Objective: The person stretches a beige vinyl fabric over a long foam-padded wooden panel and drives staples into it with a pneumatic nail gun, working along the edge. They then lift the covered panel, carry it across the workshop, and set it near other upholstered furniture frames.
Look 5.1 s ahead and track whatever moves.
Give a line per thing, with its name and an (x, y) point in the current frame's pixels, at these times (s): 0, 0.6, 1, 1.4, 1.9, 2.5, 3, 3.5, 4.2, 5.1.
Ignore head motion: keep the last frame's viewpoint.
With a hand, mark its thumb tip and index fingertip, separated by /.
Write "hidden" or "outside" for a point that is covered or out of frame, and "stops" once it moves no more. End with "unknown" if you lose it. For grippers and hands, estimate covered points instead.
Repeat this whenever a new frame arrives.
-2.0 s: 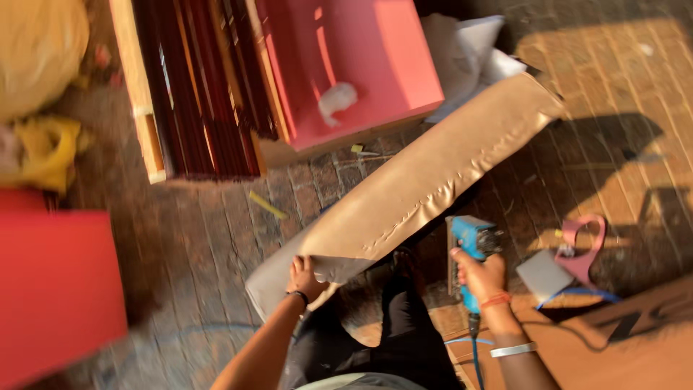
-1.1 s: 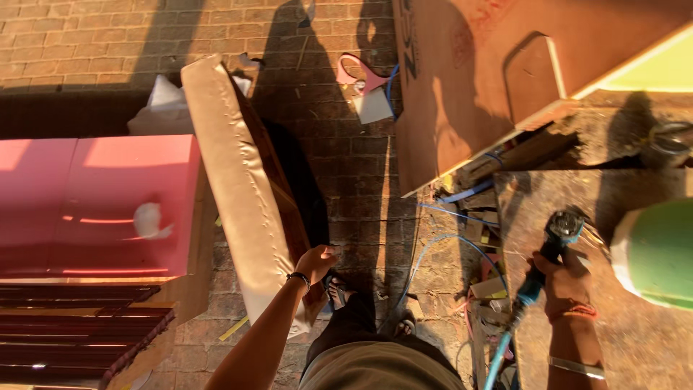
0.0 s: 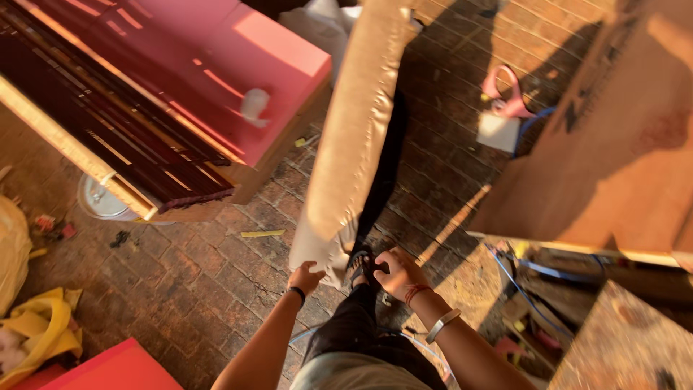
beige vinyl-covered padded panel: (352, 141) (356, 137) (354, 124) (382, 56) outside outside outside outside outside outside
left hand: (330, 271)/(316, 259) (299, 257)/(288, 268) (297, 240)/(291, 242) (382, 96)/(345, 68) outside outside outside outside outside outside
right hand: (378, 273)/(382, 264) (331, 245)/(341, 247) (349, 219)/(350, 227) (445, 89)/(435, 85) outside outside outside outside outside outside

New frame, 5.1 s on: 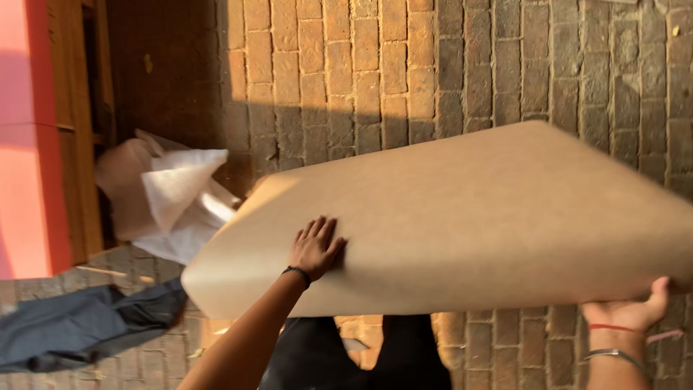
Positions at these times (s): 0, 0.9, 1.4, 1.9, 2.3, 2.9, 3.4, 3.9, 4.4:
beige vinyl-covered padded panel: (439, 222) (411, 219) (407, 224) (411, 226) (407, 235) (400, 195) (421, 193) (412, 191) (421, 165)
left hand: (344, 235)/(333, 213) (389, 223)/(384, 209) (390, 220)/(386, 206) (397, 233)/(392, 218) (408, 264)/(399, 225) (399, 207)/(385, 162) (418, 203)/(400, 155) (412, 199)/(395, 154) (334, 201)/(343, 218)
right hand: (672, 274)/(635, 244) (398, 223)/(402, 196) (384, 221)/(388, 199) (386, 230)/(385, 213) (430, 250)/(437, 226) (431, 224)/(436, 197) (435, 220)/(441, 190) (437, 221)/(441, 187) (443, 186)/(455, 151)

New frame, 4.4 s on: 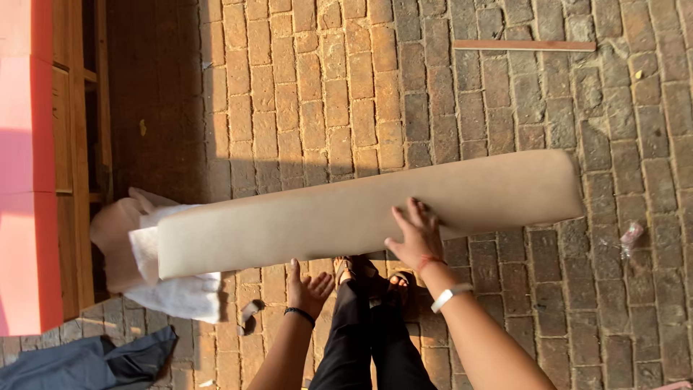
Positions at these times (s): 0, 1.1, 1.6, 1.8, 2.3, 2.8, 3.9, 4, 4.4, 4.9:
beige vinyl-covered padded panel: (368, 214) (460, 102) outside outside outside outside outside outside outside outside
left hand: (291, 250)/(307, 264) (352, 104)/(357, 108) outside outside outside outside outside outside outside outside
right hand: (390, 233)/(398, 200) (659, 78)/(606, 95) outside outside outside outside outside outside outside outside

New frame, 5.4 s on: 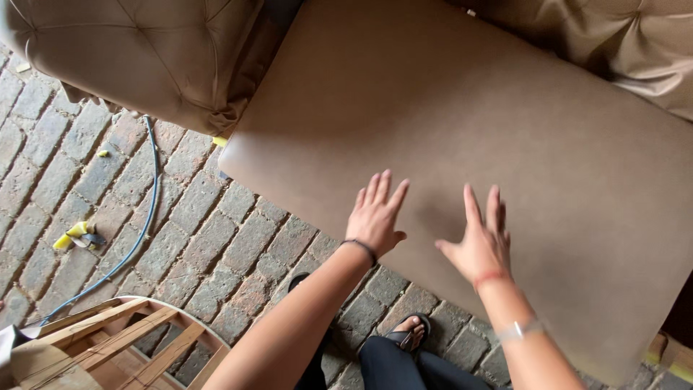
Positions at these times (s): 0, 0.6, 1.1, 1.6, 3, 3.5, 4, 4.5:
beige vinyl-covered padded panel: (455, 163) (462, 143) (453, 161) (400, 220) stops
left hand: (397, 235)/(398, 178) (423, 236)/(421, 168) (388, 265)/(394, 215) outside outside outside outside outside
right hand: (436, 248)/(466, 198) (422, 235)/(453, 167) (428, 241)/(455, 180) (362, 270)/(360, 253) unknown

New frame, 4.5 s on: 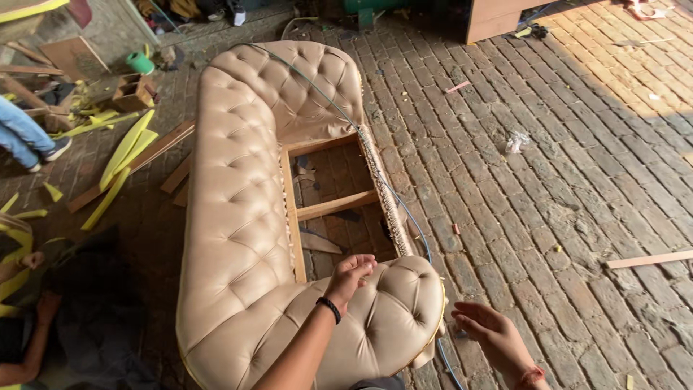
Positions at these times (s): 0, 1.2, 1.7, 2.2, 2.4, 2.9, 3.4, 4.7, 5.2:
left hand: (369, 264)/(373, 259) (366, 316)/(363, 305) (287, 354)/(268, 352) outside outside outside outside outside/(554, 375) (649, 364)/(605, 344)
right hand: (461, 317)/(457, 304) (438, 294)/(427, 293) (417, 301)/(407, 302) (374, 350)/(368, 353) (397, 370)/(388, 375) (461, 343)/(452, 348) (493, 334)/(480, 335) (676, 328)/(653, 324) outside

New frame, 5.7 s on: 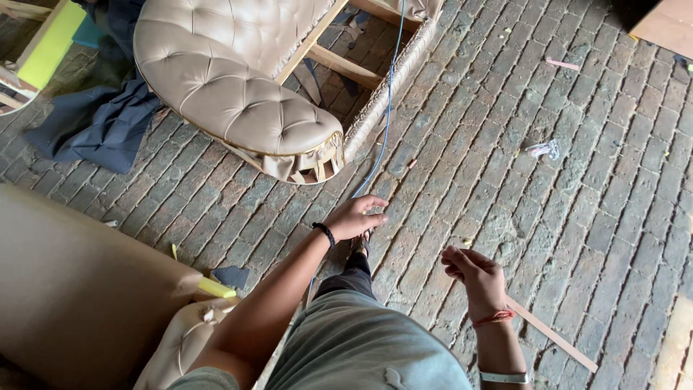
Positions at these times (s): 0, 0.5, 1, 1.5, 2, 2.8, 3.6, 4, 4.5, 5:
left hand: (386, 218)/(385, 204) (389, 161)/(389, 155) (375, 149)/(376, 143) (377, 125)/(377, 130) (356, 159)/(356, 157) (266, 196)/(267, 194) (252, 233)/(212, 233) (227, 218)/(186, 209) (90, 228)/(92, 240) (198, 220)/(145, 229)
right hand: (455, 249)/(447, 250) (454, 194)/(449, 196) (446, 161)/(438, 160) (475, 127)/(463, 125) (438, 144)/(427, 147) (345, 150)/(337, 156) (333, 163)/(326, 171) (343, 157)/(336, 165) (366, 146)/(359, 152) (356, 153)/(358, 139)

